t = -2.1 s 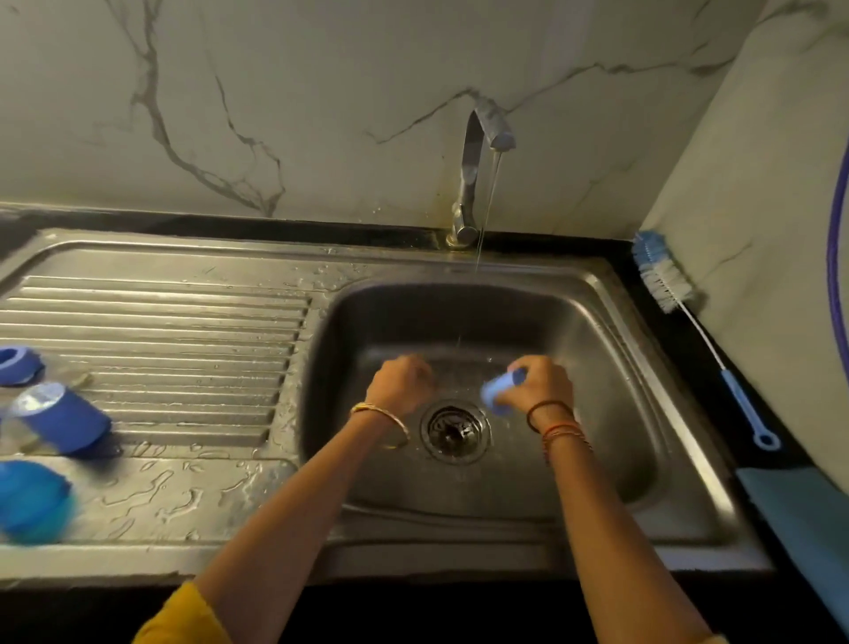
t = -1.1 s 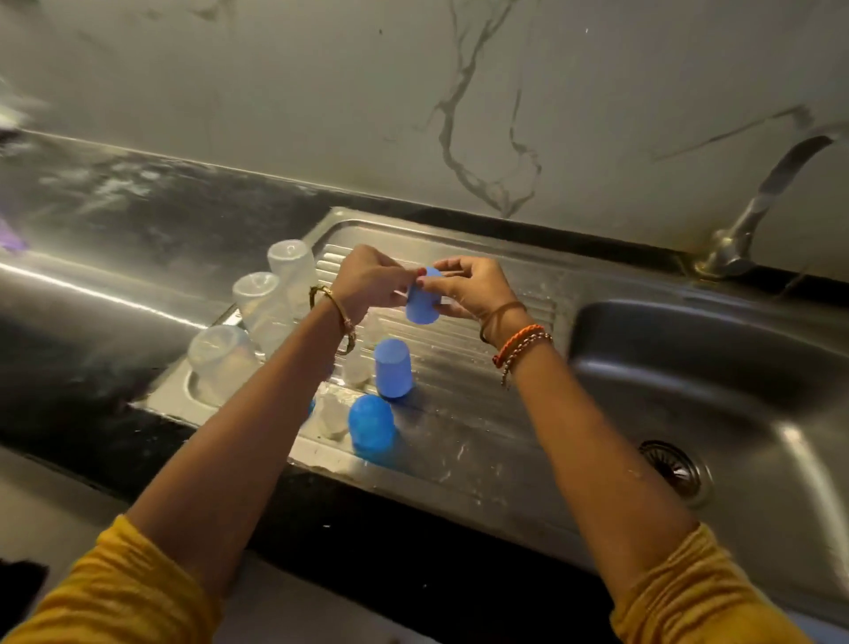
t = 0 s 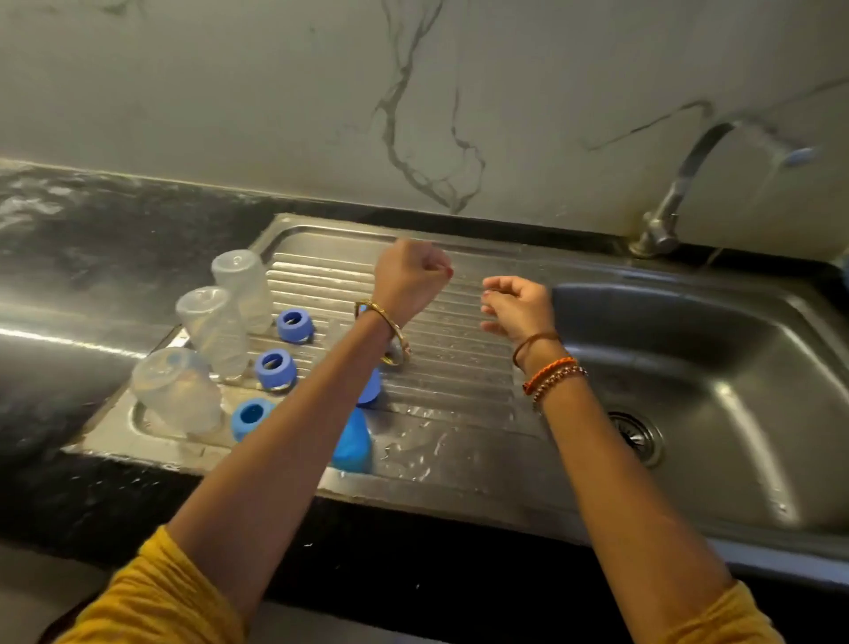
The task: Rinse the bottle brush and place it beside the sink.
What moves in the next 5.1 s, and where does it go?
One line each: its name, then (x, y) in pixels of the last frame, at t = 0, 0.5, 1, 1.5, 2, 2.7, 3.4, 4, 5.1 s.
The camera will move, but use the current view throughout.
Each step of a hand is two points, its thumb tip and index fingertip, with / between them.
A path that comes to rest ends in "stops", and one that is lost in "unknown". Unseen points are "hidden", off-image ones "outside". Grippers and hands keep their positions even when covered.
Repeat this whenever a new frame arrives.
blue and white bottle brush: outside outside outside (820, 320) (753, 293) (720, 304) (758, 324) (798, 340) (827, 350)
left hand: (447, 269)/(450, 269) (692, 360)/(681, 349) (848, 376)/outside (780, 315)/(761, 323) (718, 271)/(681, 274) (669, 284)/(636, 290) (695, 300)/(652, 306) (694, 286)/(669, 291) (696, 289)/(665, 292)
right hand: (485, 295)/(480, 284) (742, 365)/(746, 338) outside outside/(842, 368) (791, 329)/(799, 345) (757, 318)/(789, 350) (804, 335)/(843, 373) outside outside

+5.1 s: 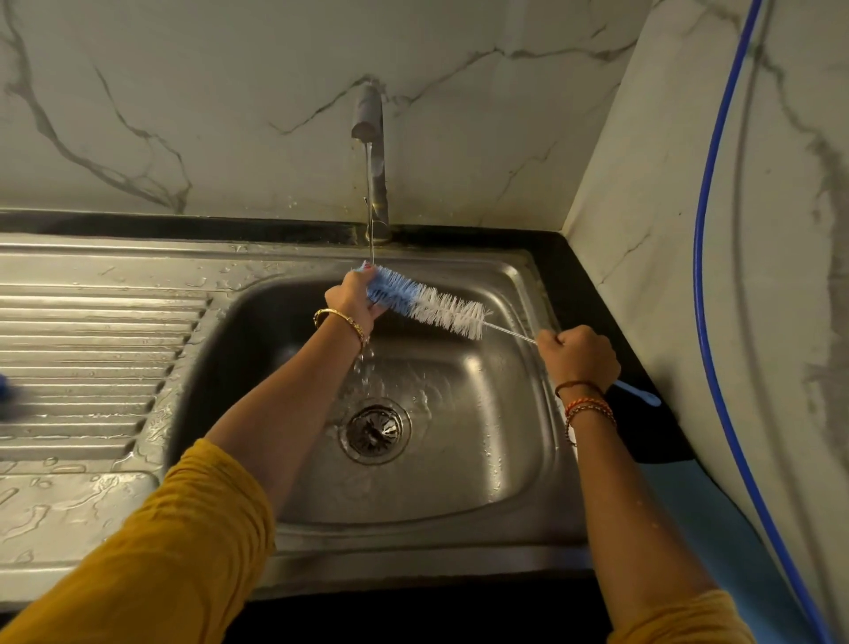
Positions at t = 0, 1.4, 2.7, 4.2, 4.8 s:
blue and white bottle brush: (480, 323) (476, 291) (383, 239) (422, 262) (468, 297)
left hand: (378, 274)/(366, 279) (355, 239)/(363, 228) (269, 201)/(257, 204) (328, 240)/(305, 237) (381, 268)/(360, 266)
right hand: (556, 330)/(556, 357) (552, 301)/(544, 328) (449, 227)/(455, 256) (495, 255)/(499, 278) (542, 295)/(545, 321)

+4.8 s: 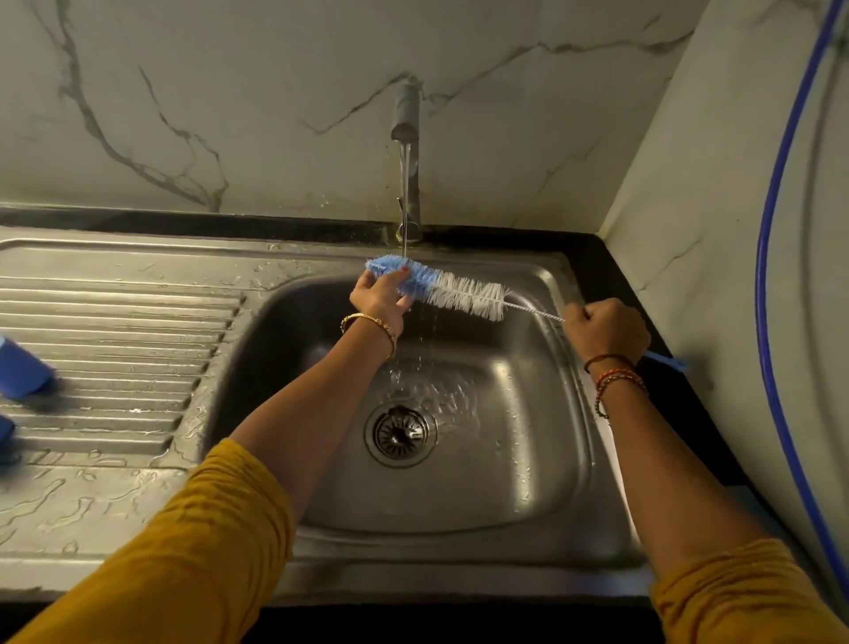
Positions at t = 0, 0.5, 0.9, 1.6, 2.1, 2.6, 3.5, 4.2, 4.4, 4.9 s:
blue and white bottle brush: (501, 303) (522, 312) (525, 297) (440, 251) (369, 249) (375, 255) (394, 236) stops
left hand: (413, 271)/(391, 267) (417, 270)/(406, 274) (412, 248)/(408, 255) (317, 201)/(325, 206) (279, 214)/(262, 215) (304, 242)/(269, 243) (325, 218)/(276, 208) (351, 237)/(310, 216) (360, 245)/(332, 231) (375, 291)/(374, 287)
right hand: (581, 303)/(582, 330) (609, 320)/(607, 341) (614, 307)/(606, 333) (513, 244)/(511, 274) (428, 243)/(434, 272) (447, 267)/(447, 262) (462, 244)/(464, 235) (460, 251)/(467, 232) (456, 237)/(462, 224) (450, 272)/(454, 255)

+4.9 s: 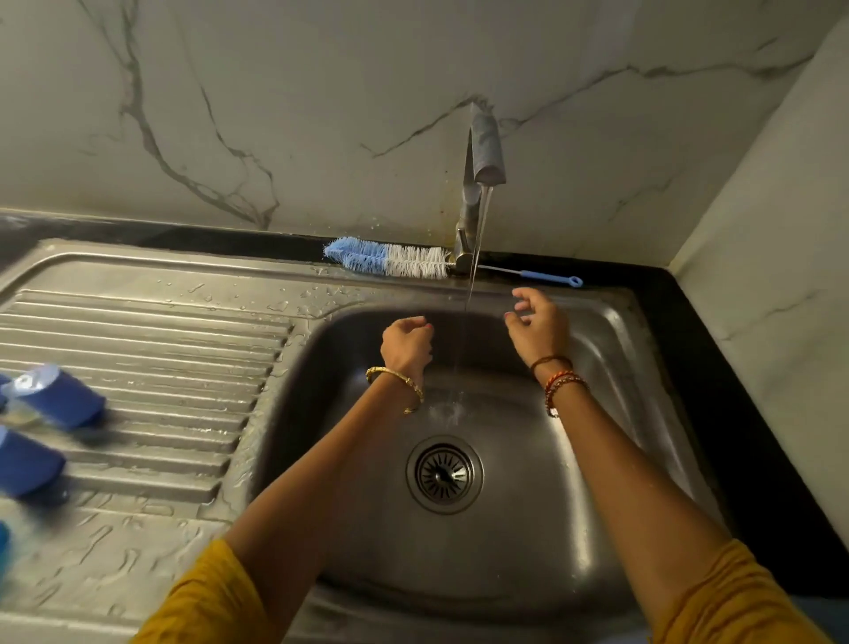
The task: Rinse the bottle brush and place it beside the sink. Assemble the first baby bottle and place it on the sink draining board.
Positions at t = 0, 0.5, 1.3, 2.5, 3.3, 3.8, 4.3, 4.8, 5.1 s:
short wide clear baby bottle: hidden hidden hidden hidden outside outside outside outside (205, 481)
left hand: (428, 328)/(426, 322) (408, 406)/(415, 396) (397, 368)/(397, 380) (424, 420)/(431, 408) (330, 452)/(329, 414) outside outside outside (121, 464)/(130, 499)
right hand: (510, 311)/(514, 292) (465, 426)/(464, 422) (467, 304)/(478, 311) (462, 396)/(464, 386) (367, 489)/(394, 439) outside outside outside (184, 491)/(290, 422)

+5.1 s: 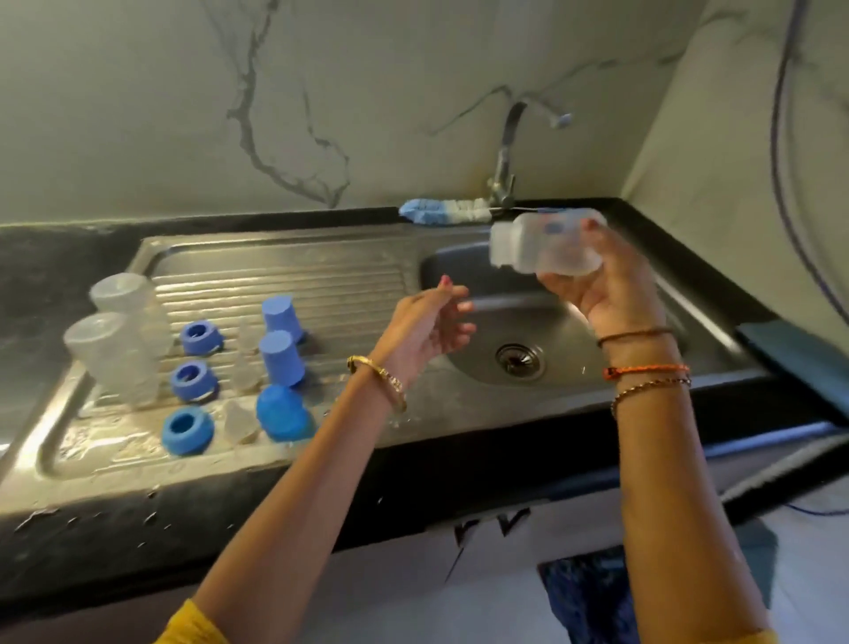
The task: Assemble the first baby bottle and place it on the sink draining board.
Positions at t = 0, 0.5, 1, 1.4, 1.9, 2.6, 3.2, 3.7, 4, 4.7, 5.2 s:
short wide clear baby bottle: (549, 243) (477, 318) (401, 370) stops
wide sky-blue bottle screw ring: (187, 430) (187, 430) (187, 430) (187, 430) (185, 430) (337, 251) (305, 355) (200, 396) (155, 404) (303, 311) (517, 338)
clear silicone bottle nipple: (237, 422) (237, 422) (237, 422) (237, 422) (237, 422) (237, 422) (237, 420) (236, 418) (235, 417) (406, 240) (560, 324)
left hand: (453, 283)/(468, 296) (458, 302)/(467, 311) (389, 359)/(394, 335) (366, 348)/(359, 322) (105, 400)/(126, 397) (211, 322)/(224, 325) (256, 343)/(282, 356) (167, 380)/(186, 384) (122, 380)/(134, 385) (270, 285)/(287, 296) (525, 314)/(524, 325)
right hand: (582, 217)/(564, 222) (496, 322)/(485, 325) (411, 398)/(413, 361) (419, 387)/(442, 343) (158, 420)/(161, 396) (307, 241)/(318, 218) (290, 374)/(312, 306) (167, 418)/(190, 332) (203, 419)/(220, 386) (414, 229)/(401, 221) (576, 327)/(568, 326)

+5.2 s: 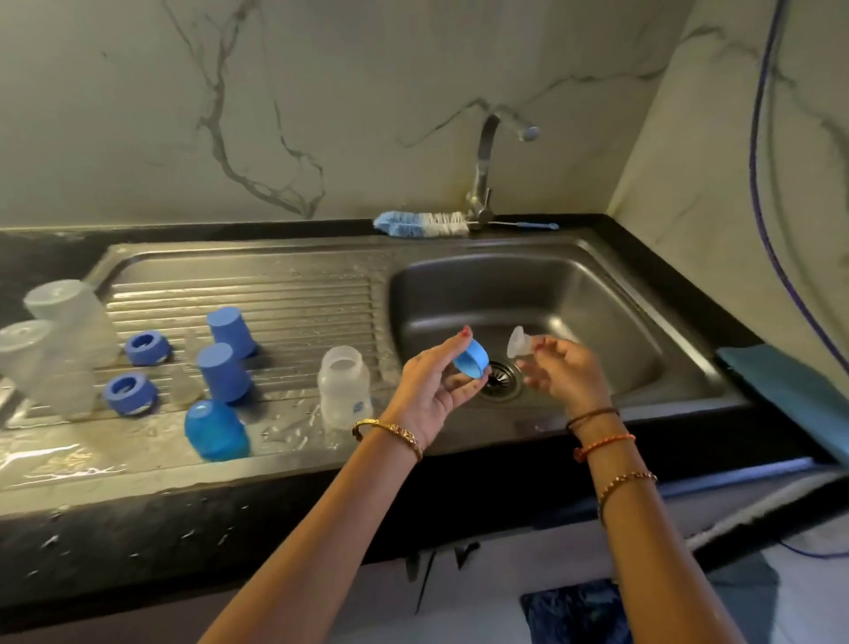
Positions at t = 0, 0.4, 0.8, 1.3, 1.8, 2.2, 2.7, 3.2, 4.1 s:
wide sky-blue bottle screw ring: (470, 357) (483, 339) (469, 324) (492, 321) (488, 326) (498, 325) (491, 330) stops
clear silicone bottle nipple: (521, 344) (520, 348) (483, 333) (494, 324) (489, 328) (497, 328) (491, 330) stops
left hand: (472, 333)/(472, 345) (484, 314)/(485, 325) (461, 303)/(471, 314) (487, 311)/(499, 318) (477, 317)/(484, 316) (492, 326)/(503, 323) (487, 326)/(491, 326) (483, 323)/(485, 337) (479, 319)/(480, 330)
right hand: (536, 347)/(526, 346) (530, 328)/(511, 334) (478, 329)/(476, 318) (493, 314)/(497, 309) (493, 321)/(487, 311) (500, 321)/(495, 319) (491, 330)/(487, 321) (499, 323)/(499, 343) (492, 324)/(485, 319)

